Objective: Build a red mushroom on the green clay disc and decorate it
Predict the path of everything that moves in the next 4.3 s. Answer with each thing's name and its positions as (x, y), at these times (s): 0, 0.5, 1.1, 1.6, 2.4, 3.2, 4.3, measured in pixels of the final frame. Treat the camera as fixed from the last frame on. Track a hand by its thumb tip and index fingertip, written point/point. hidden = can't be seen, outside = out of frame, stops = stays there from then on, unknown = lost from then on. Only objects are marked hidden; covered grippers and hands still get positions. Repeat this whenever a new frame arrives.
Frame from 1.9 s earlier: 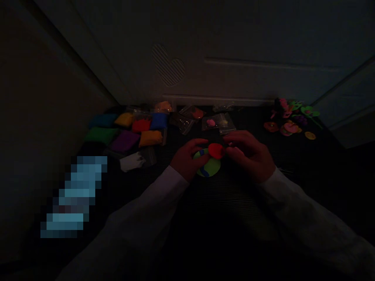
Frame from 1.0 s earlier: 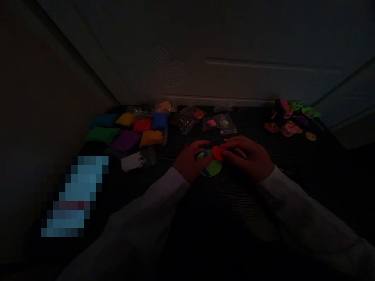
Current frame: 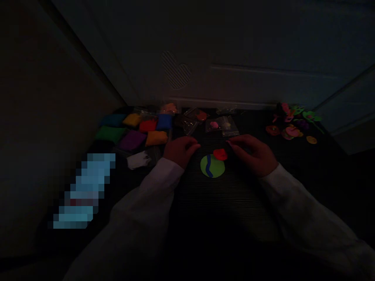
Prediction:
dark clay lump: hidden (202, 141) (215, 150) (214, 153) (207, 138) (209, 139) (205, 195)
left hand: (201, 145)/(198, 145) (202, 139)/(202, 138) (218, 153)/(213, 150) (217, 155)/(211, 155) (205, 140)/(203, 135) (204, 137)/(204, 139) (210, 194)/(205, 196)
right hand: (232, 151)/(229, 140) (223, 160)/(220, 142) (217, 159)/(215, 149) (217, 162)/(217, 153) (244, 143)/(240, 136) (240, 145)/(237, 137) (345, 229)/(322, 217)

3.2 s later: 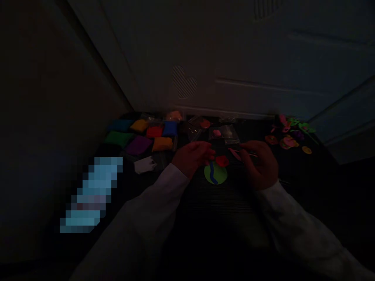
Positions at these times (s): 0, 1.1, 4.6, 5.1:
dark clay lump: (213, 148) (209, 201) hidden hidden
left hand: (209, 145)/(209, 147) (214, 199)/(209, 202) unknown
right hand: (242, 154)/(240, 147) (335, 232)/(315, 222) (235, 225)/(234, 195) (245, 204)/(244, 189)

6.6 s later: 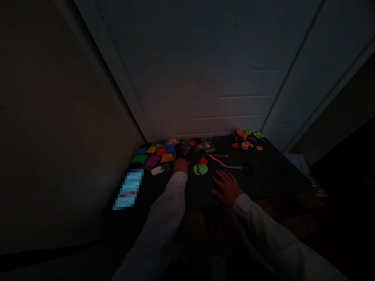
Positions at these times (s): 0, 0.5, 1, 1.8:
dark clay lump: hidden hidden (204, 180) (190, 174)
left hand: (190, 160)/(187, 158) (189, 165)/(187, 161) (203, 181)/(202, 178) (191, 173)/(189, 170)
right hand: (212, 192)/(212, 178) (214, 182)/(214, 176) (203, 181)/(203, 175) (206, 182)/(204, 177)

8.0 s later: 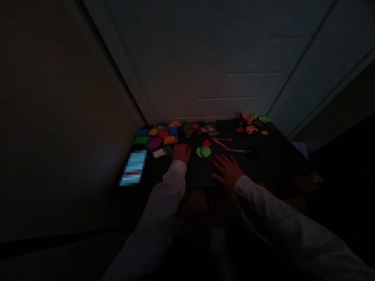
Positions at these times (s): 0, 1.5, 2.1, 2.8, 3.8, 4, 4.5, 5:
thin dark clay strip: hidden hidden (213, 155) (208, 153) (220, 159) hidden hidden hidden
right hand: (213, 177)/(211, 163) (219, 160)/(219, 154) (212, 155)/(211, 150) (209, 153)/(209, 149) (220, 163)/(220, 158) (218, 168)/(216, 159) (215, 172)/(216, 159) (215, 172)/(214, 159)

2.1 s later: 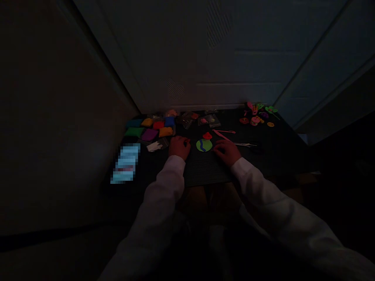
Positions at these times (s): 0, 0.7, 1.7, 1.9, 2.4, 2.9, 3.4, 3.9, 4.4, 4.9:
thin dark clay strip: (214, 149) (209, 146) (222, 154) hidden hidden hidden hidden hidden hidden hidden
right hand: (213, 149)/(212, 144) (209, 147)/(209, 142) (222, 158)/(222, 153) (220, 164)/(218, 153) (217, 168)/(217, 153) (216, 169)/(215, 154) stops

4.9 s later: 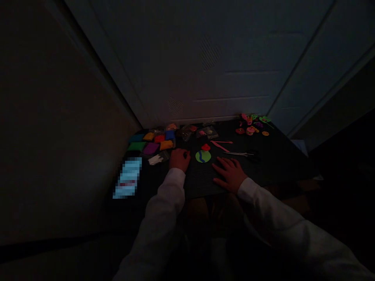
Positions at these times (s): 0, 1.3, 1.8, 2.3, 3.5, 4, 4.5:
thin dark clay strip: hidden hidden hidden (221, 163) (205, 158) stops
left hand: (189, 153)/(186, 151) (189, 153)/(186, 151) (189, 153)/(186, 151) (189, 153)/(186, 151) (193, 158)/(193, 153) (194, 159)/(195, 154) (197, 161)/(198, 157)
right hand: (215, 180)/(212, 165) (215, 179)/(213, 164) (214, 180)/(212, 166) (222, 164)/(221, 159) (207, 158)/(206, 158) stops

